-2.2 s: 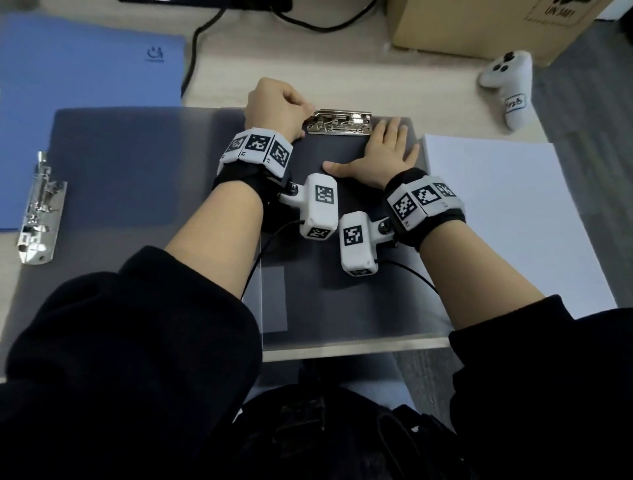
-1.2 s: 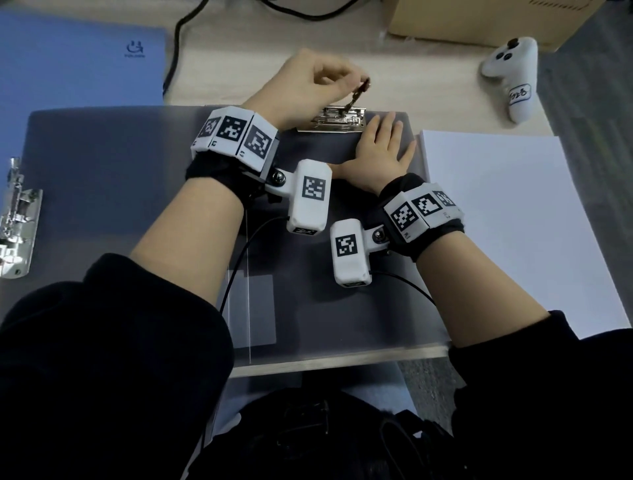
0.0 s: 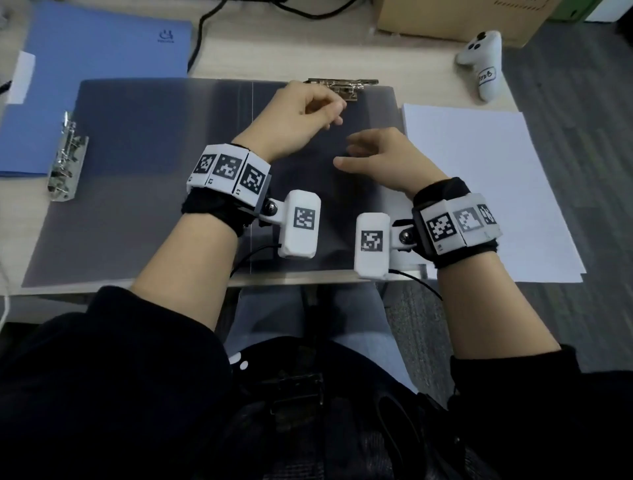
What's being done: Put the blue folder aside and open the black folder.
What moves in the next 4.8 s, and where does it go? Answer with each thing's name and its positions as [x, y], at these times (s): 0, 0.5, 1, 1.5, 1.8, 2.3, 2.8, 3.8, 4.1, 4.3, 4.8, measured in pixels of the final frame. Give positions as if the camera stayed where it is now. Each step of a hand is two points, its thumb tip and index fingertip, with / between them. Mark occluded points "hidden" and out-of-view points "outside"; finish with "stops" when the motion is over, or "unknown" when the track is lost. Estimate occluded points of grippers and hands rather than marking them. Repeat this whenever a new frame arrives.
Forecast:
white paper sheets: [487, 186] [487, 186] [474, 189] [474, 189] [465, 180] [471, 182] [470, 180] [473, 164] [492, 141] [522, 118] [449, 74]
left hand: [338, 107]/[343, 112] [422, 178]/[429, 175] [447, 209]/[460, 198] [446, 212]/[458, 195] [462, 191]/[463, 188] [470, 190]/[473, 193] [468, 192]/[470, 193] [467, 169]/[474, 186] [452, 165]/[462, 161] [438, 115]/[424, 101] [333, 52]/[336, 35]
right hand: [333, 157]/[349, 137] [466, 197]/[466, 183] [488, 220]/[554, 208] [535, 207]/[546, 182] [499, 197]/[499, 191] [472, 201]/[489, 178] [473, 200]/[492, 175] [492, 212]/[523, 177] [559, 191]/[571, 158] [595, 161]/[606, 125] [480, 150]/[507, 159]

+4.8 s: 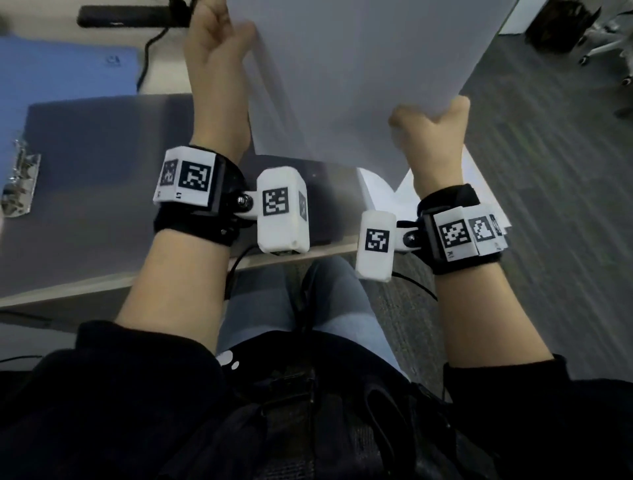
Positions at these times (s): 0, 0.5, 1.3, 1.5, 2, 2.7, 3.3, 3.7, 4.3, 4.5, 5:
white paper sheets: [361, 64] [307, 74] [274, 149] [279, 168] [279, 162] [279, 162] [278, 162] [278, 163] [278, 165] [277, 164] [285, 169]
left hand: [259, 50]/[259, 36] [216, 72]/[237, 66] [199, 149]/[204, 117] [207, 170]/[220, 142] [206, 162]/[231, 152] [207, 159]/[211, 164] [215, 150]/[231, 133] [242, 138]/[261, 131] [257, 129]/[251, 111] [255, 111]/[249, 107] [258, 50]/[258, 59]
right hand: [393, 120]/[412, 123] [349, 93]/[358, 92] [343, 145]/[347, 122] [345, 163]/[344, 144] [342, 156]/[341, 139] [334, 158]/[343, 146] [331, 151]/[330, 142] [307, 133]/[308, 135] [277, 117]/[311, 86] [278, 117]/[288, 81] [277, 117]/[279, 87]

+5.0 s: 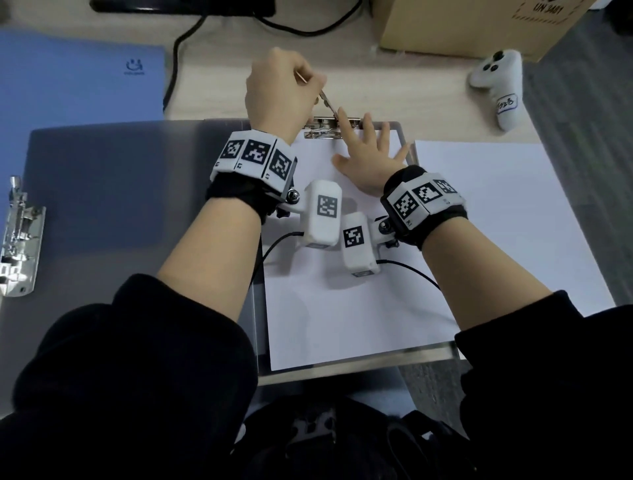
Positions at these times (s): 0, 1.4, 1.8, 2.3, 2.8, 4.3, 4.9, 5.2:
white paper sheets: [346, 240] [347, 244] [356, 254] stops
white paper sheets: [509, 226] [509, 226] [509, 226] [509, 226] [509, 226] [502, 230] [495, 221] [496, 220]
left hand: [324, 74]/[322, 85] [299, 110]/[293, 116] [302, 132]/[295, 107] [369, 219]/[376, 207] [474, 278]/[481, 267] [518, 254]/[513, 273] [498, 264]/[490, 279] [498, 264]/[490, 278]
right hand: [334, 154]/[339, 113] [334, 153]/[340, 114] [350, 169]/[356, 134] [400, 228]/[388, 206] [519, 268]/[507, 250] [509, 291]/[518, 253] [565, 287]/[601, 266] [590, 294]/[606, 262]

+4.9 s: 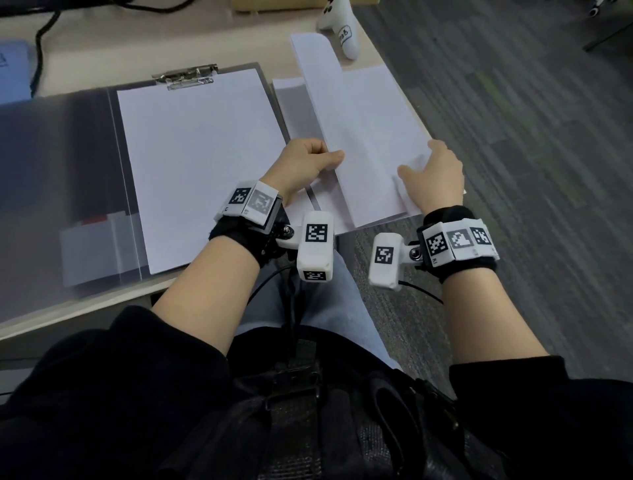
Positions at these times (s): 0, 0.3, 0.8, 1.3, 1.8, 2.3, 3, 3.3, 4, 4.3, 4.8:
white paper sheets: [361, 137] [360, 135] [350, 130] [344, 119] [352, 50] [226, 21] [170, 68] [131, 72] [56, 182] [42, 192] [34, 195]
left hand: [343, 156]/[336, 167] [343, 156]/[336, 167] [345, 156]/[337, 167] [343, 135]/[353, 149] [254, 84]/[252, 86] outside [36, 123]/[24, 113] outside outside outside outside
right hand: [405, 166]/[432, 144] [418, 163]/[429, 137] [360, 155]/[380, 143] [371, 153]/[385, 118] [426, 59]/[419, 7] [305, 43]/[289, 20] [206, 114]/[202, 114] [155, 92]/[153, 89] [102, 183]/[87, 163] [88, 198]/[72, 167] [69, 202]/[73, 171]

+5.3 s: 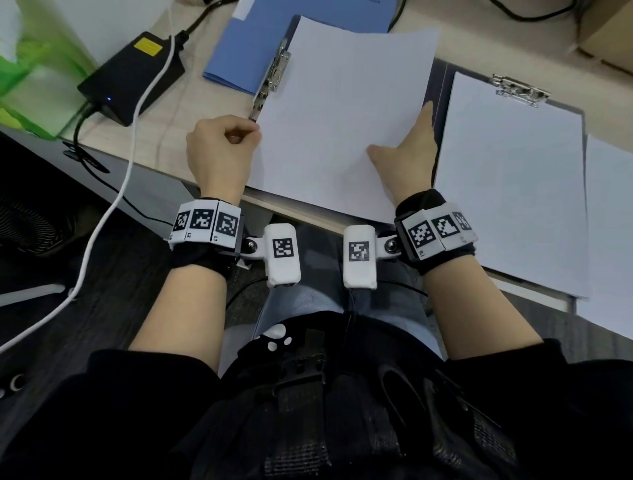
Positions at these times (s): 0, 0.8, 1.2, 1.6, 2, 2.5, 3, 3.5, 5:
left hand: [256, 127]/[256, 122] [260, 131]/[260, 119] [260, 125]/[259, 116] [263, 105]/[262, 94] [285, 61]/[299, 65] [276, 44]/[286, 40] [248, 22]/[262, 79] [256, 61]/[262, 85] [257, 108]/[264, 104]
right hand: [375, 147]/[431, 108] [364, 157]/[396, 131] [341, 151]/[361, 112] [326, 143]/[349, 91] [325, 146]/[345, 94] [326, 147]/[345, 98] [327, 134]/[356, 92] [350, 131]/[410, 90] [349, 127]/[402, 99]

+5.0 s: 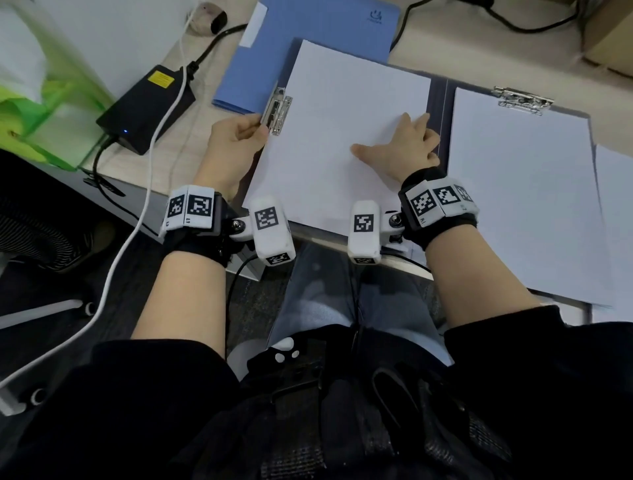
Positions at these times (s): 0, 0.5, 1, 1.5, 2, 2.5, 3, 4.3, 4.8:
dark gray clip folder: [435, 168] [445, 174] [493, 143] [570, 165] [504, 177] [512, 185] [500, 143] [323, 51] [320, 62]
white paper sheets: [346, 144] [353, 107] hidden hidden hidden hidden hidden hidden hidden
left hand: [265, 133]/[271, 129] [303, 88]/[296, 28] [579, 53]/[603, 5] outside [576, 220]/[581, 217] [466, 165]/[442, 178] [449, 147]/[440, 149] [260, 33]/[242, 29] [254, 44]/[241, 35]
right hand: [354, 148]/[406, 117] [361, 118]/[388, 117] [607, 110]/[552, 90] outside outside [586, 237]/[596, 242] [604, 189]/[615, 182] [369, 78]/[386, 72] [362, 97]/[376, 83]

